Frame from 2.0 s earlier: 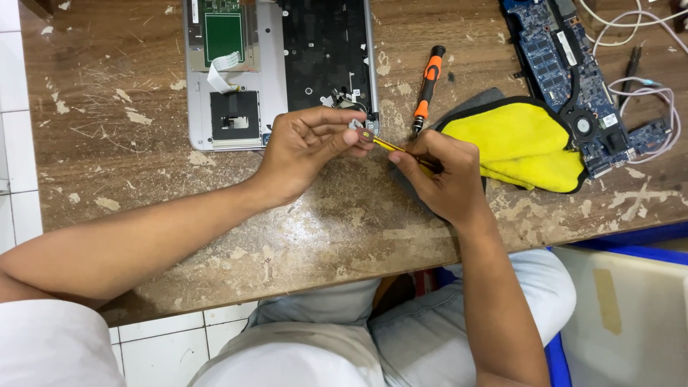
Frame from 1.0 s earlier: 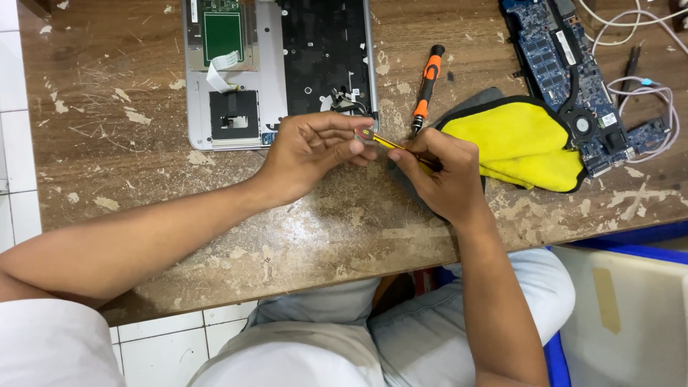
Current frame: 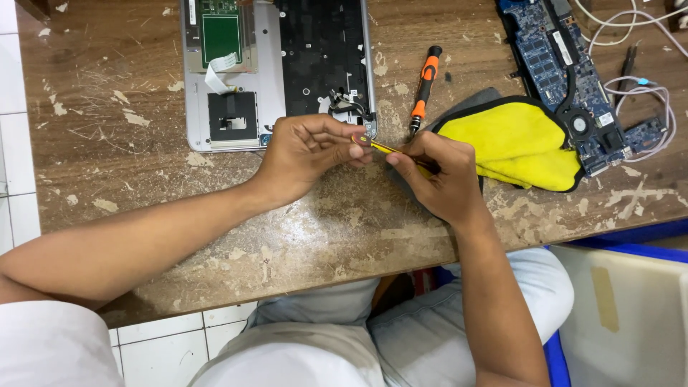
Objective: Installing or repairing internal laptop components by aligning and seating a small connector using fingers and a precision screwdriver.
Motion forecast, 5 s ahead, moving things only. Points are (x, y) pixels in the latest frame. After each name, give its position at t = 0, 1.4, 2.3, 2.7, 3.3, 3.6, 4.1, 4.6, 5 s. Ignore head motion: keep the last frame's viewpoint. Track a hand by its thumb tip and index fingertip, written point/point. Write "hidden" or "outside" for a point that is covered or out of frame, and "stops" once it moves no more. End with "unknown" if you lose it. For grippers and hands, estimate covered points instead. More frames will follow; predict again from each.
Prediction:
small yellow and dark red brush: (387, 151) (387, 145) (388, 146) (386, 146) (390, 141) (403, 137) (389, 144) (388, 145) (394, 136)
small silver metal bracket: (361, 142) (364, 145) (356, 129) (361, 138) (364, 142) (361, 134) (360, 138) (358, 131) (359, 131)
left hand: (360, 151)/(366, 136) (360, 144)/(375, 136) (356, 135)/(369, 119) (359, 143)/(366, 131) (363, 151)/(373, 136) (359, 145)/(371, 121) (358, 144)/(368, 120) (356, 142)/(368, 118) (357, 139)/(368, 115)
right hand: (390, 151)/(408, 165) (390, 147)/(409, 161) (390, 148)/(407, 159) (390, 149)/(404, 159) (394, 144)/(404, 151) (406, 140)/(413, 143) (389, 147)/(406, 152) (391, 150)/(409, 155) (395, 141)/(411, 147)

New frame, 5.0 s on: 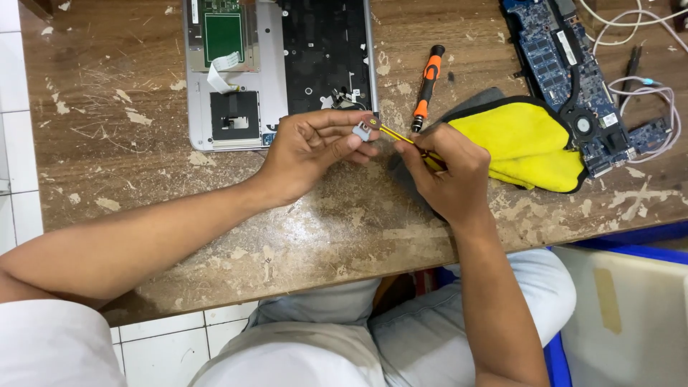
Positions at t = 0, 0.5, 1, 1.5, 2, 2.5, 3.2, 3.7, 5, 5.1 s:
small yellow and dark red brush: (397, 137) (390, 146) (389, 150) (389, 147) (395, 143) (400, 146) (397, 140) (390, 148) (400, 142) (396, 142)
small silver metal bracket: (361, 131) (361, 129) (361, 142) (358, 130) (366, 144) (359, 136) (365, 133) (358, 127) stops
left hand: (359, 139)/(370, 115) (359, 140)/(367, 117) (361, 154)/(363, 129) (359, 147)/(357, 119) (361, 154)/(366, 137) (357, 137)/(364, 126) (358, 138)/(363, 133) (351, 133)/(355, 126) (351, 133)/(355, 126) (354, 137)/(357, 131)

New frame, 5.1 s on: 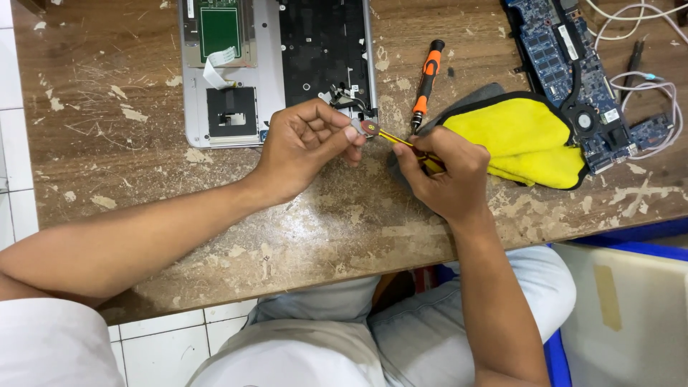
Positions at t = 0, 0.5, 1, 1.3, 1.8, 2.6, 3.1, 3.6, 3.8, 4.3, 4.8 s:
small silver metal bracket: (358, 127) (358, 125) (371, 152) (357, 137) (354, 129) (361, 131) (357, 128) (375, 159) (366, 148) (358, 132) (347, 115)
left hand: (352, 133)/(355, 128) (350, 127)/(355, 121) (363, 157)/(369, 151) (353, 144)/(354, 141) (353, 138)/(358, 135) (355, 144)/(366, 132) (350, 133)/(364, 139) (364, 161)/(368, 168) (357, 151)/(363, 158) (352, 132)/(359, 135) (350, 129)/(347, 132)

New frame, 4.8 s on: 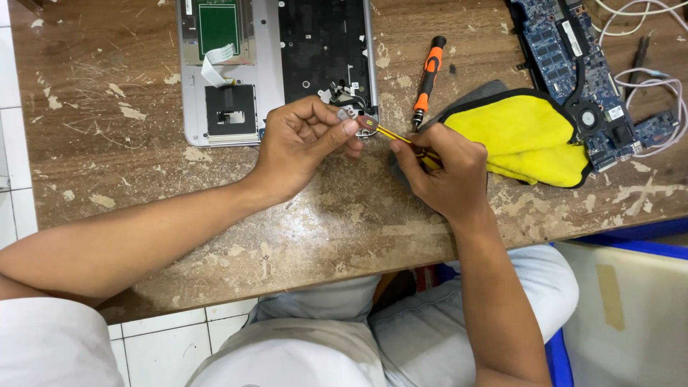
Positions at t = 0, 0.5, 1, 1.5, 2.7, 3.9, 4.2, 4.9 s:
small silver metal bracket: (347, 113) (350, 127) (350, 130) (350, 131) (360, 128) (365, 132) (354, 119) (358, 129)
left hand: (351, 128)/(347, 130) (357, 141)/(348, 137) (357, 144)/(349, 141) (354, 145)/(349, 139) (357, 137)/(355, 130) (359, 145)/(363, 136) (353, 130)/(359, 122) (358, 137)/(361, 131)

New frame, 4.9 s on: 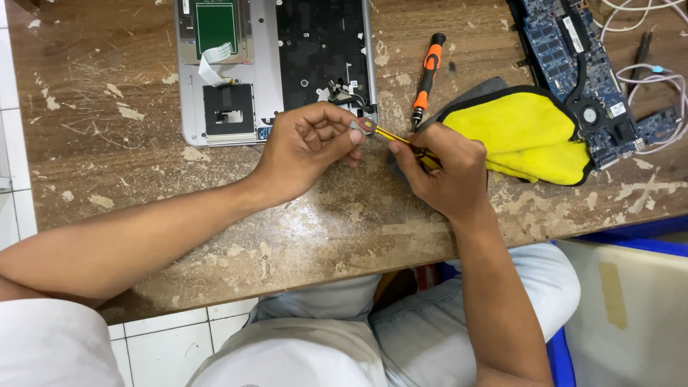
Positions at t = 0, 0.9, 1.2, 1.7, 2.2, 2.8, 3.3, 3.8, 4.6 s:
small silver metal bracket: (357, 127) (358, 132) (366, 143) (354, 125) (356, 127) (352, 124) (356, 131) (352, 123) (349, 127)
left hand: (357, 136)/(360, 129) (356, 141)/(361, 135) (360, 155)/(363, 150) (354, 135)/(361, 128) (356, 135)/(359, 123) (356, 135)/(357, 125) (359, 143)/(359, 133) (354, 135)/(355, 121) (358, 139)/(353, 121)

